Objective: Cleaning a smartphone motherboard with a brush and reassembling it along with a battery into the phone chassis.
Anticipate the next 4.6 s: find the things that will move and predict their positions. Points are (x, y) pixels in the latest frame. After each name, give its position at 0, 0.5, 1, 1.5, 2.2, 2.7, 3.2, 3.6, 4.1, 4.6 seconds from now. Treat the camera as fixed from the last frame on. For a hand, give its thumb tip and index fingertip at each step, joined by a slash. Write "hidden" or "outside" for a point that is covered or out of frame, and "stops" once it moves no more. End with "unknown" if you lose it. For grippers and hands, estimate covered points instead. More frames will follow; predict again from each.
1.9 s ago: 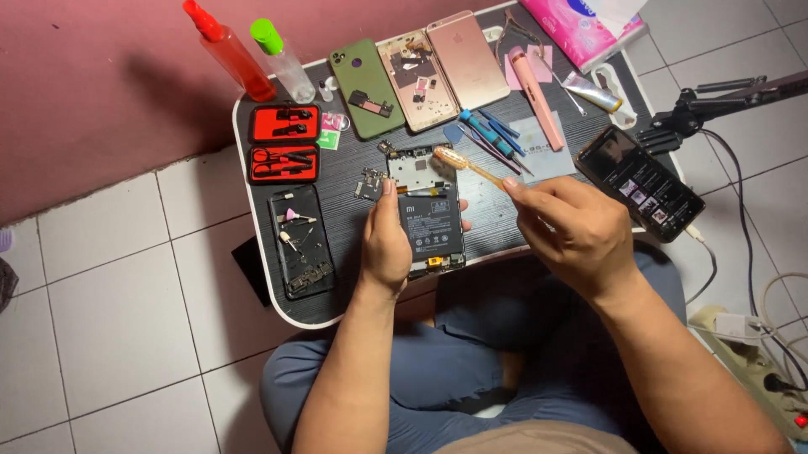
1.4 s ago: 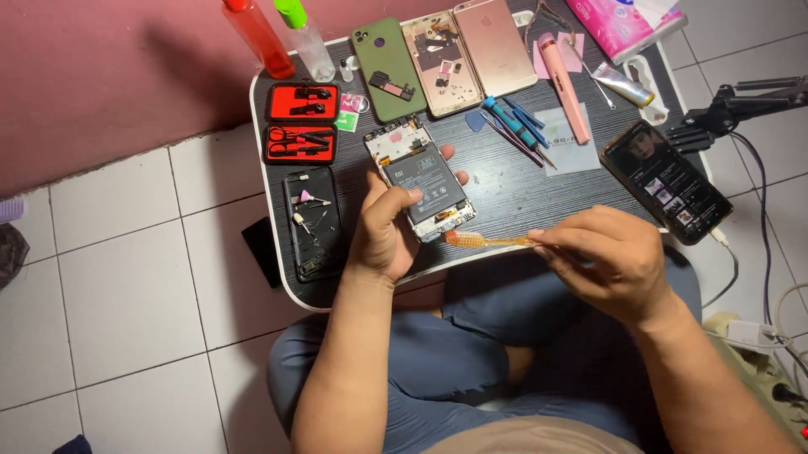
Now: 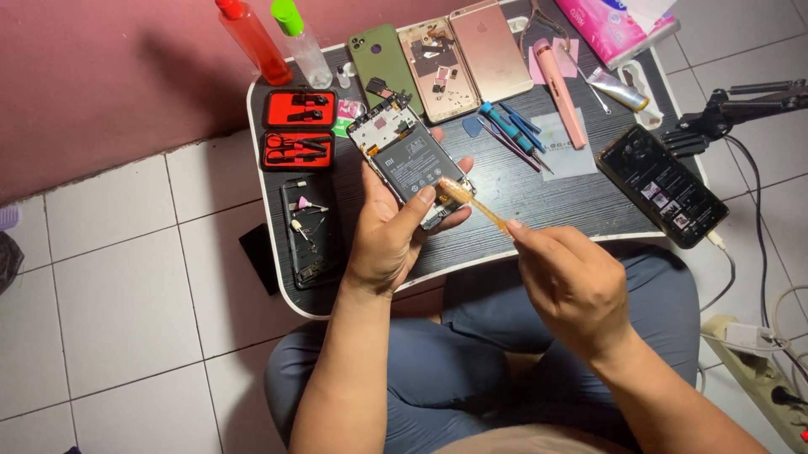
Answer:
orange toothbrush: (490, 216) (481, 195) (523, 215) (512, 215) (505, 215) (506, 216) (578, 110) (563, 49) (557, 69) (557, 69)
open phone chassis with battery: (409, 165) (416, 169) (409, 171) (420, 179) (430, 173) (432, 179) (416, 177) (388, 173) (422, 166) (485, 188)
left hand: (433, 194)/(397, 127) (438, 201)/(405, 133) (423, 188)/(401, 138) (428, 208)/(419, 147) (423, 229)/(424, 134) (422, 228)/(430, 143) (408, 211)/(411, 138) (372, 171)/(378, 141) (397, 185)/(412, 151) (416, 191)/(372, 140)
right hand: (523, 247)/(513, 221) (514, 229)/(504, 204) (552, 234)/(545, 208) (558, 210)/(548, 206) (547, 204)/(542, 201) (543, 203)/(538, 202) (620, 125)/(616, 100) (583, 75)/(581, 64) (437, 238)/(466, 135) (505, 236)/(526, 140)

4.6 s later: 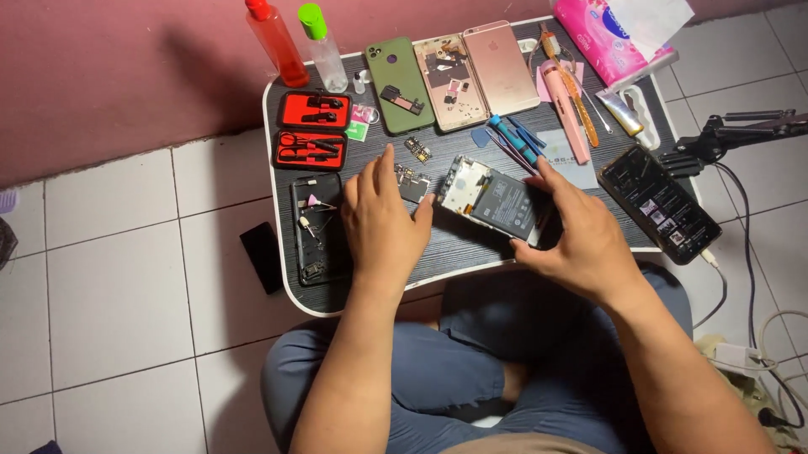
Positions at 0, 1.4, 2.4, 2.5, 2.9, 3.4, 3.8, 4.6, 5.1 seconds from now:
open phone chassis with battery: (497, 202) (443, 217) (449, 211) (451, 211) (450, 210) (449, 209) (448, 210) (445, 218) (446, 218)
small charging circuit board: (418, 149) (454, 146) (502, 189) (502, 188) (500, 189) (497, 186) (499, 186) (492, 193) (490, 193)
left hand: (429, 202)/(389, 150) (424, 204)/(415, 176) (477, 232)/(474, 190) (477, 233)/(474, 191) (479, 232)/(473, 189) (479, 232)/(473, 187) (476, 233)/(472, 188) stops
right hand: (516, 249)/(540, 157) (466, 162)/(467, 149) (506, 214)/(504, 212) (507, 212)/(504, 212) (506, 211)/(505, 213) (503, 210)/(502, 212) (506, 209)/(503, 212) (499, 214)/(502, 221) (499, 215)/(500, 217)

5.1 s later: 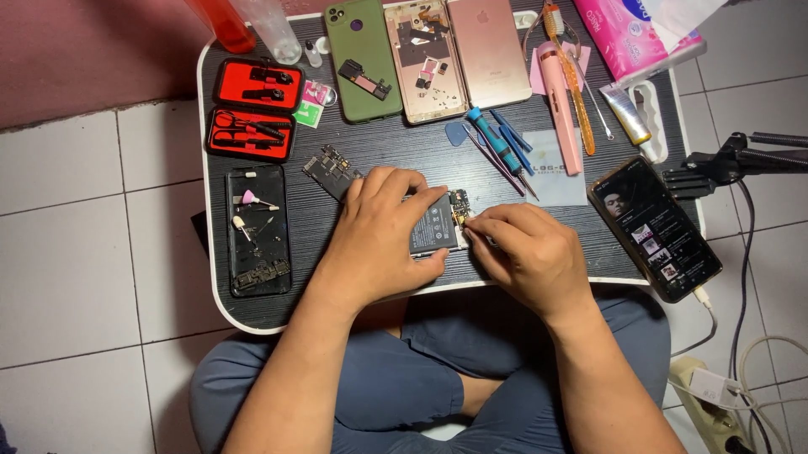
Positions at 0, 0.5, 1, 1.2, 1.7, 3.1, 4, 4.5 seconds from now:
open phone chassis with battery: (412, 224) (412, 226) (415, 225) (415, 225) (416, 223) (406, 196) (411, 185) (412, 185)
small charging circuit board: (461, 209) (462, 214) (462, 214) (462, 214) (462, 213) (428, 237) (427, 229) (428, 230)
left hand: (445, 253)/(441, 195) (445, 255)/(443, 197) (447, 261)/(445, 195) (443, 259)/(446, 198) (438, 262)/(448, 194) (432, 283)/(410, 247) (427, 288)/(434, 233) (427, 293)/(435, 236)
right hand: (474, 227)/(476, 229) (468, 232)/(467, 226) (472, 227)/(465, 219) (473, 225)/(464, 219) (476, 229)/(466, 219) (476, 245)/(460, 233) (475, 241)/(453, 226) (471, 243)/(447, 226)

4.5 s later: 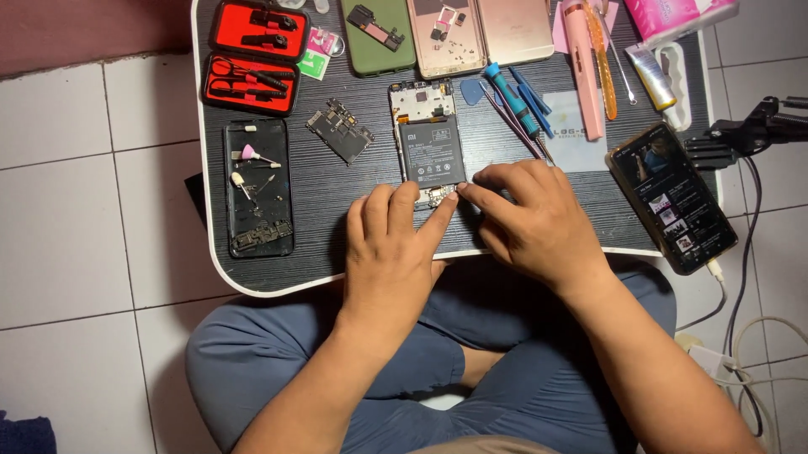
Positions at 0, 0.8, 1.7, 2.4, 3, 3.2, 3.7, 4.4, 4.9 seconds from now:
open phone chassis with battery: (428, 146) (429, 148) (426, 150) (423, 146) (424, 149) (422, 149) (422, 160) (414, 163) (417, 166)
pink tweezers: (511, 124) (511, 124) (511, 124) (511, 124) (511, 124) (511, 124) (506, 131) (490, 123) (483, 143)
left hand: (436, 262)/(450, 200) (440, 261)/(450, 200) (441, 263)/(449, 202) (460, 254)/(436, 185) (436, 212)/(422, 203) (442, 214)/(422, 203) (442, 222)/(424, 201) stops
right hand: (487, 208)/(463, 190) (484, 212)/(459, 191) (487, 216)/(459, 190) (483, 225)/(463, 194) (567, 145)/(570, 140) (575, 142)/(581, 136) (561, 156)/(570, 147) (517, 152)/(523, 143) (489, 141)/(498, 137)

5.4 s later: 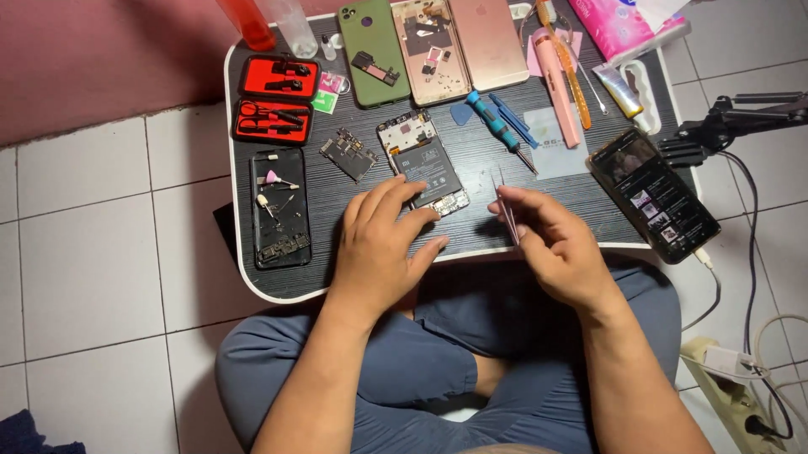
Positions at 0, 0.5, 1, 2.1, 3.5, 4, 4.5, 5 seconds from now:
pink tweezers: (506, 211) (496, 225) (499, 224) (495, 225) (484, 198) stops
left hand: (448, 236)/(434, 218) (456, 247)/(445, 212) (454, 239)/(440, 208) (453, 237)/(446, 213) (440, 213)/(440, 207) stops
right hand: (516, 233)/(498, 190) (479, 223)/(479, 215) (484, 224)/(484, 222) (480, 221)/(483, 223) (476, 223)/(462, 212) stops

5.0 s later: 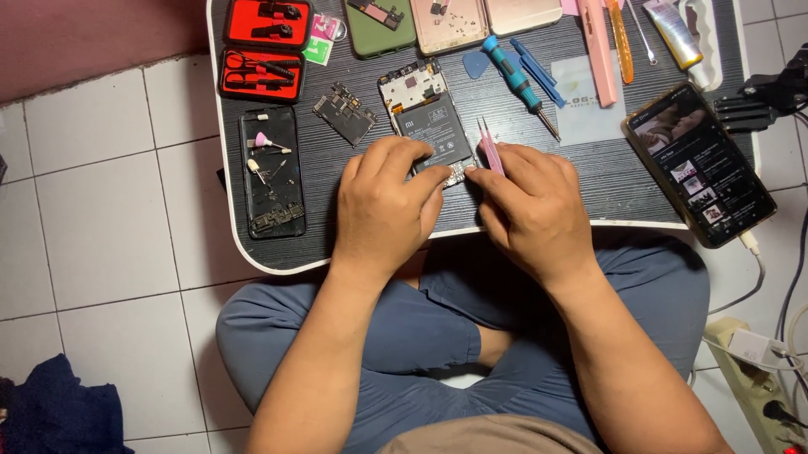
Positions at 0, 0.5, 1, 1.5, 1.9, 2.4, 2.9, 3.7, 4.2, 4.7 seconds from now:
pink tweezers: (492, 155) (491, 157) (490, 158) (487, 155) (481, 160) (480, 160) (478, 160) (476, 157) (469, 155) (471, 145)
left hand: (439, 174)/(446, 175) (447, 172)/(438, 176) (444, 191)/(436, 175) (446, 200)/(440, 175) (448, 201)/(444, 177) (451, 204)/(439, 172) (453, 206)/(447, 178) (451, 203)/(439, 170) (462, 203)/(439, 170) (455, 251)/(436, 173)
right hand: (483, 187)/(468, 174) (481, 188)/(469, 175) (480, 190)/(466, 175) (479, 189)/(463, 172) (476, 190)/(460, 173) (476, 191)/(458, 176) (476, 192)/(457, 173) (476, 189)/(455, 174) (466, 186)/(450, 171) (465, 177)/(457, 169)

